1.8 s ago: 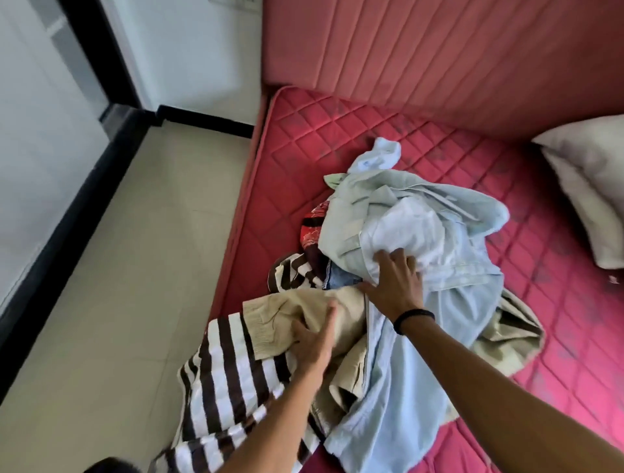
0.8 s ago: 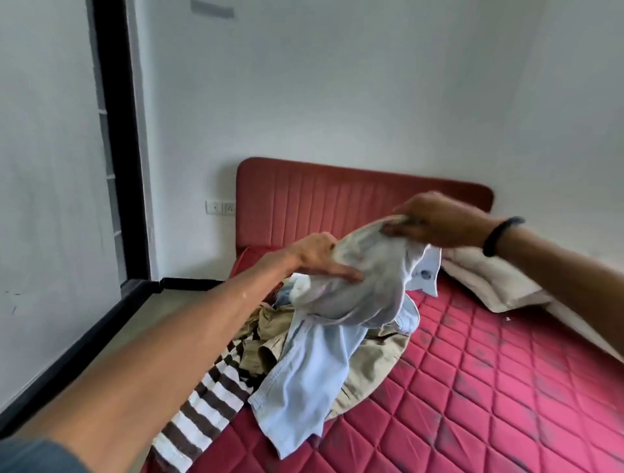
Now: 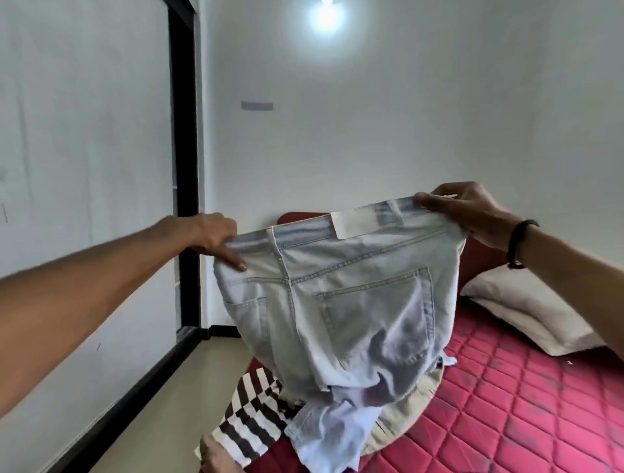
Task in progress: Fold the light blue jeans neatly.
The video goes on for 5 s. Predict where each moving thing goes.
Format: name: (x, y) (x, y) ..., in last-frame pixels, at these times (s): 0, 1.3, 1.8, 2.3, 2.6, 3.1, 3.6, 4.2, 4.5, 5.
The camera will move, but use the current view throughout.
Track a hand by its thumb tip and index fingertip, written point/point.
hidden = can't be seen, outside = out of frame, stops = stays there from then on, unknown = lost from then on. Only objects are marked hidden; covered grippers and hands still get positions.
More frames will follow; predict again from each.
light blue jeans: (346, 327) (358, 250) (346, 360) (341, 425) (336, 421) (337, 420) (336, 425) stops
left hand: (254, 266)/(223, 248) (279, 189)/(255, 179) (223, 339)/(222, 349) outside/(251, 438) (269, 440)/(266, 449) (274, 439)/(272, 438) (276, 443)/(274, 441) (298, 466)/(299, 465) (289, 460)/(296, 462) outside
right hand: (417, 199)/(426, 212) (435, 188)/(453, 178) (469, 370)/(460, 369) outside (392, 457)/(387, 449) outside/(359, 472) outside/(359, 470) outside outside outside

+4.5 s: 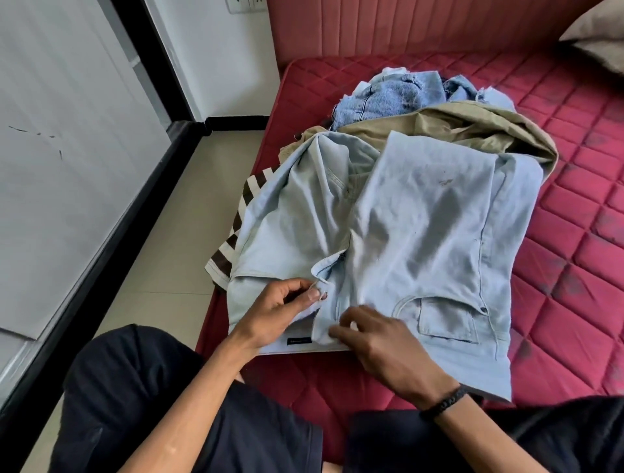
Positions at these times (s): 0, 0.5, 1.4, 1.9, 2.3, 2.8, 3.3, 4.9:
left hand: (315, 291)/(324, 289) (337, 317)/(337, 327) (342, 335)/(350, 311) (343, 329)/(347, 317) (328, 257)/(333, 248) (352, 246)/(333, 252) (361, 260)/(340, 252) unknown
right hand: (347, 338)/(333, 333) (352, 341)/(337, 330) (351, 329)/(349, 330) (350, 335)/(342, 329) (359, 277)/(354, 271) (347, 269)/(342, 263) (357, 378)/(351, 324) unknown

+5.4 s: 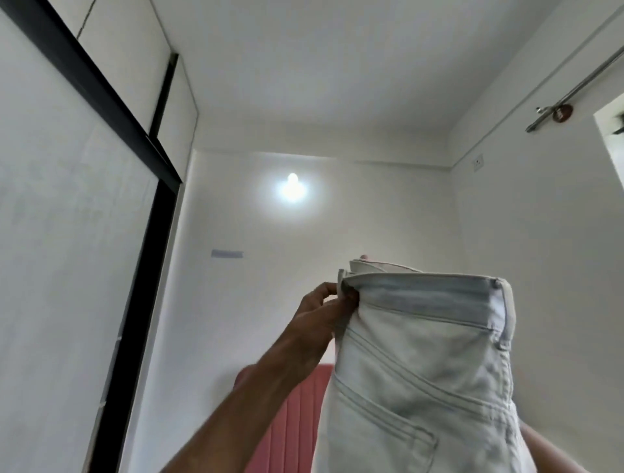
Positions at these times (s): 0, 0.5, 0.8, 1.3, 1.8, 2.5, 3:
light blue jeans: (424, 380) (367, 419) (377, 427) outside outside outside outside
left hand: (355, 297)/(355, 297) (345, 328)/(325, 312) (331, 434)/(315, 374) outside outside outside outside

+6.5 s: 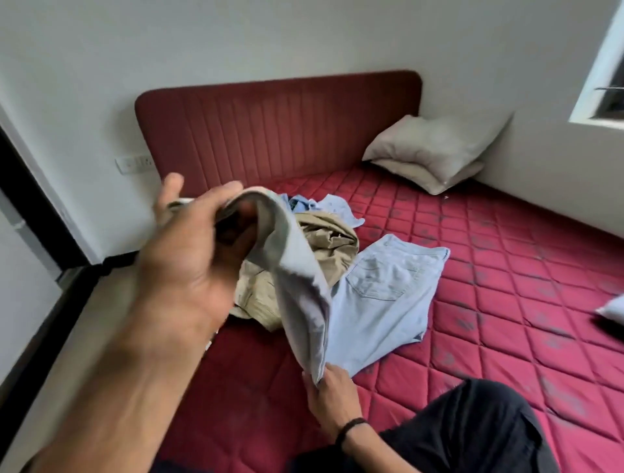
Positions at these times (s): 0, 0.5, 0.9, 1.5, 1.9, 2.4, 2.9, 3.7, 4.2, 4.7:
light blue jeans: (356, 312) (330, 348) (352, 345) (347, 356) (298, 372) (300, 379) (303, 372) (300, 372) (308, 369) (299, 368)
left hand: (244, 193)/(190, 170) (248, 205)/(213, 184) (377, 216)/(349, 204) (291, 382)/(272, 389) (194, 348)/(176, 341) (392, 379)/(386, 358) (385, 344)/(384, 347) (380, 336)/(368, 349) (399, 335)/(396, 347) (257, 339)/(247, 343)
right hand: (308, 388)/(320, 392) (279, 429)/(291, 405) (348, 388)/(344, 387) (374, 348)/(398, 334) (348, 403)/(355, 403) (417, 337)/(433, 341) (407, 338)/(410, 330) (403, 339)/(401, 338) (393, 321)/(395, 331) (332, 318)/(340, 309)

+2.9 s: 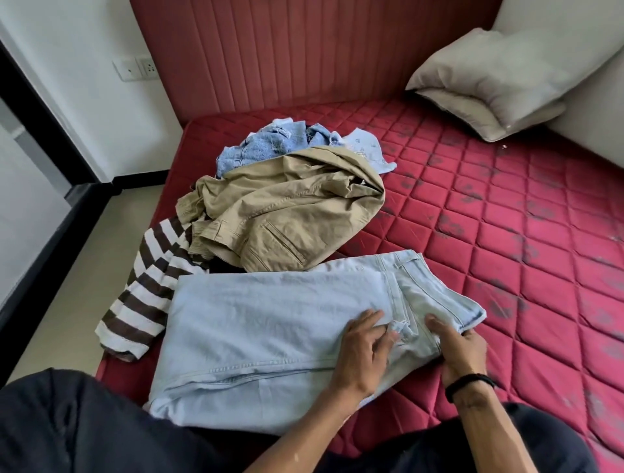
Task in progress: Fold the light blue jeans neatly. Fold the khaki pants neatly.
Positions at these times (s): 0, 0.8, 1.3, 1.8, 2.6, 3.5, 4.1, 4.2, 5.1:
light blue jeans: (297, 336) (294, 335) (303, 335) (287, 338) (242, 358) (385, 329) (430, 285) (466, 254) (473, 223)
left hand: (398, 329)/(397, 328) (393, 315)/(377, 328) (418, 320)/(411, 332) (244, 299)/(237, 297) (196, 341)/(171, 329) (351, 255)/(341, 223) (390, 266)/(380, 264) (426, 228)/(412, 221) (344, 297)/(340, 276)
right hand: (426, 320)/(432, 312) (420, 320)/(418, 317) (413, 301)/(413, 310) (336, 295)/(347, 285) (230, 324)/(233, 293) (454, 370)/(479, 369) (473, 280)/(474, 282) (512, 257)/(511, 256) (295, 260)/(294, 234)

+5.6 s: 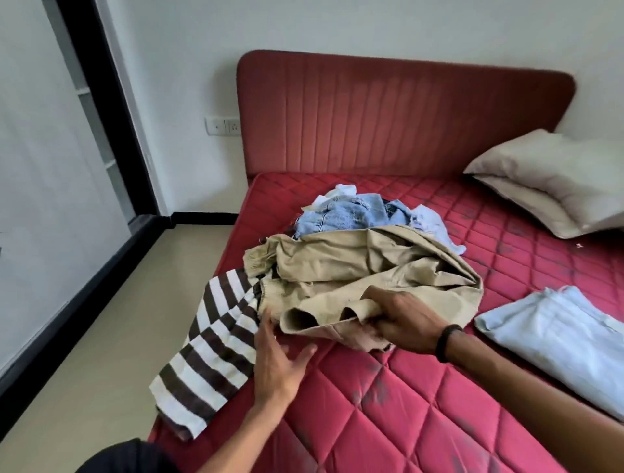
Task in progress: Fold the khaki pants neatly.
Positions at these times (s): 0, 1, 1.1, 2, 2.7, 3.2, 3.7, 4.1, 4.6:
khaki pants: (366, 283) (401, 188) (413, 215) (439, 300) outside hidden outside outside (388, 398)
left hand: (316, 345)/(275, 306) outside outside outside outside unknown
right hand: (374, 323)/(363, 311) outside outside outside/(568, 55) unknown

